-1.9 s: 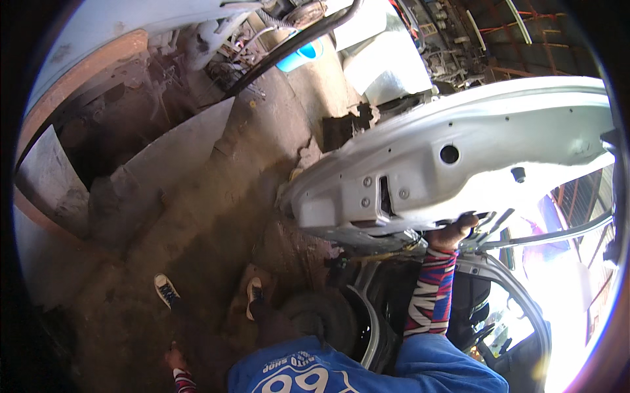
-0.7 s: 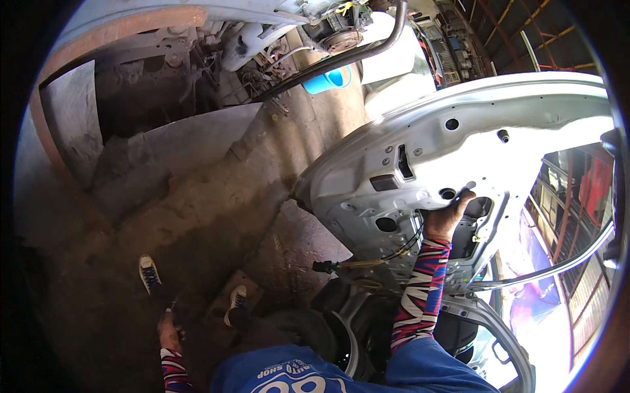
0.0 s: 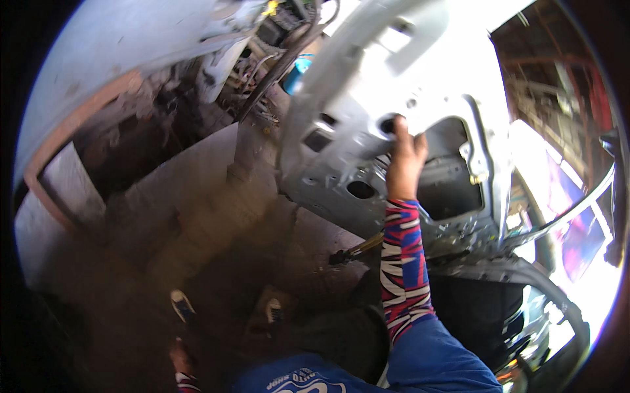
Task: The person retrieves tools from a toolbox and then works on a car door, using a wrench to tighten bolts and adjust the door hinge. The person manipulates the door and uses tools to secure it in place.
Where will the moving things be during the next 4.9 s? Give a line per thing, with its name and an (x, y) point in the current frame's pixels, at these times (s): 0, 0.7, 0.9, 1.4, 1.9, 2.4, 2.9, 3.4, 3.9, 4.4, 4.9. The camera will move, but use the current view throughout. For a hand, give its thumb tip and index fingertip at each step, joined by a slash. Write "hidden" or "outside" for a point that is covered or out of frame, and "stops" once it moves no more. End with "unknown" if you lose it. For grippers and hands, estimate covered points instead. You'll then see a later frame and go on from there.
silver car door: (413, 138) (412, 188) (407, 188) (401, 176) (403, 169) (419, 174) (411, 161) (410, 162) (409, 163) (422, 165) (432, 177)
chrome socket wrench: hidden hidden hidden (229, 314) (201, 308) (248, 292) (362, 167) (357, 153) (374, 154) (377, 219) (362, 256)
left hand: (178, 338)/(182, 339) (224, 333)/(212, 335) (238, 342)/(226, 340) (228, 320)/(220, 316) (203, 318)/(198, 315) (233, 315)/(225, 316) (359, 204)/(346, 207) (351, 189)/(339, 190) (372, 186)/(358, 192) (370, 246)/(360, 257) (342, 296)/(332, 292)
right hand: (400, 118)/(399, 115) (371, 171)/(378, 173) (372, 166)/(380, 167) (375, 162)/(390, 163) (376, 168)/(389, 170) (366, 180)/(377, 178) (364, 193)/(374, 192) (364, 195)/(375, 194) (364, 196)/(374, 191) (380, 200)/(394, 174) (402, 205)/(404, 179)

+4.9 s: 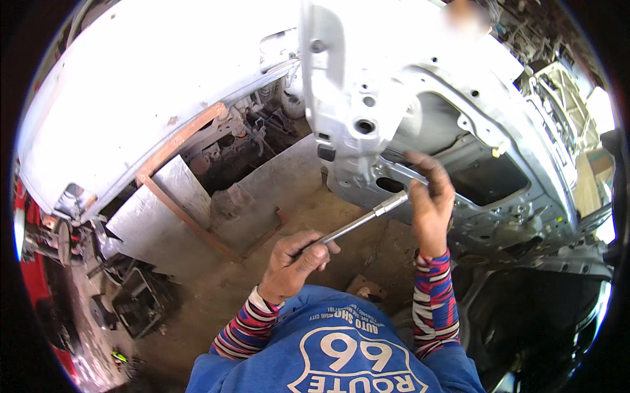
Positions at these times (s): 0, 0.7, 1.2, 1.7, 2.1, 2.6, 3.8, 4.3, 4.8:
silver car door: (443, 152) (455, 157) (420, 163) stops
chrome socket wrench: (356, 223) (264, 237) (407, 259) (516, 360) outside outside hidden hidden hidden
orange-handled screwdriver: hidden hidden hidden hidden (498, 390) (498, 392) (498, 295) (470, 300) (478, 302)
left hand: (324, 248)/(334, 252) (226, 257)/(247, 265) (375, 267)/(376, 263) (459, 328)/(458, 319) (476, 317)/(473, 311) (497, 383)/(499, 382) (509, 263)/(505, 271) (472, 295)/(465, 297) (474, 303)/(468, 302)
right hand: (414, 183)/(412, 158) (401, 87)/(378, 88) (428, 259)/(414, 241) (512, 364)/(513, 361) outside outside outside outside outside

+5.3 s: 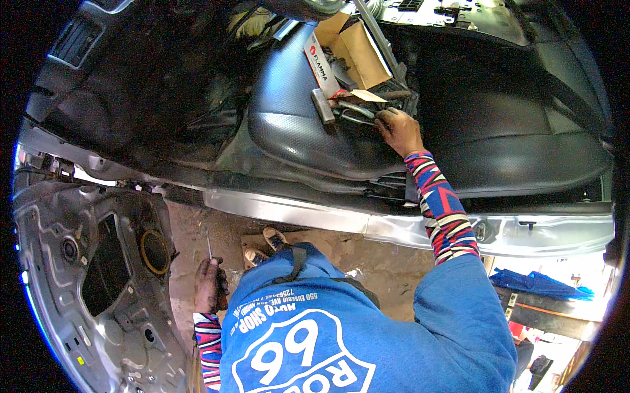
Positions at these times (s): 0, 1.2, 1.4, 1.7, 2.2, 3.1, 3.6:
orange-handled screwdriver: (212, 263) (221, 264) (217, 285) (215, 312) (205, 326) outside outside
left hand: (214, 260)/(221, 262) (230, 267)/(227, 261) (223, 287)/(220, 280) (223, 314)/(220, 308) (212, 330)/(215, 324) (254, 390)/(253, 384) outside/(254, 392)
right hand: (379, 122)/(379, 115) (389, 115)/(385, 100) (375, 109)/(370, 96) (387, 118)/(387, 109) (231, 199)/(227, 192) (224, 324)/(218, 332) (214, 348)/(217, 351)

